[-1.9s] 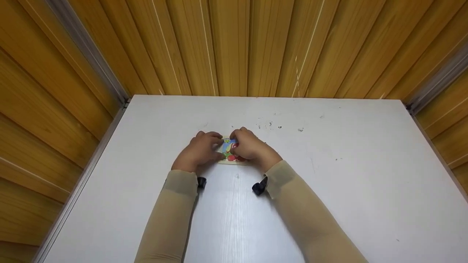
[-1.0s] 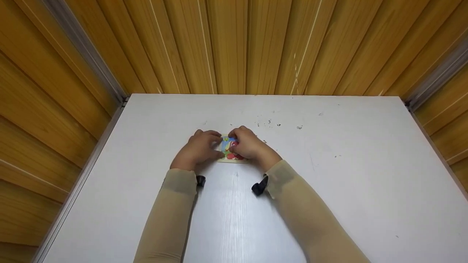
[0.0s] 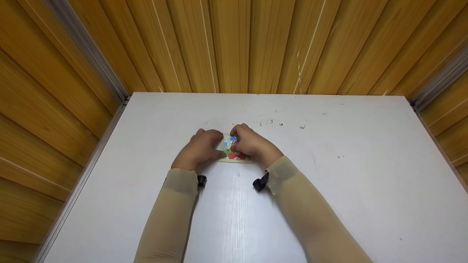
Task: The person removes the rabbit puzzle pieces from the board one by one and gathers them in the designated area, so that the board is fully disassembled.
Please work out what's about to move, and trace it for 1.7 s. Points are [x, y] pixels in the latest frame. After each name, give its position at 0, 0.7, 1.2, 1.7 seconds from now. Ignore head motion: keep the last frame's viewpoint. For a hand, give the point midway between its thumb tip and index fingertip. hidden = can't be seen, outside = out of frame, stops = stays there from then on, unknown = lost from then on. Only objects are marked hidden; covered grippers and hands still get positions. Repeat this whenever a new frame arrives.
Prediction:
blue and green corner puzzle piece: [227, 139] [229, 138] [229, 138] [234, 130]
right hand: [235, 144] [234, 142] [233, 141] [240, 133]

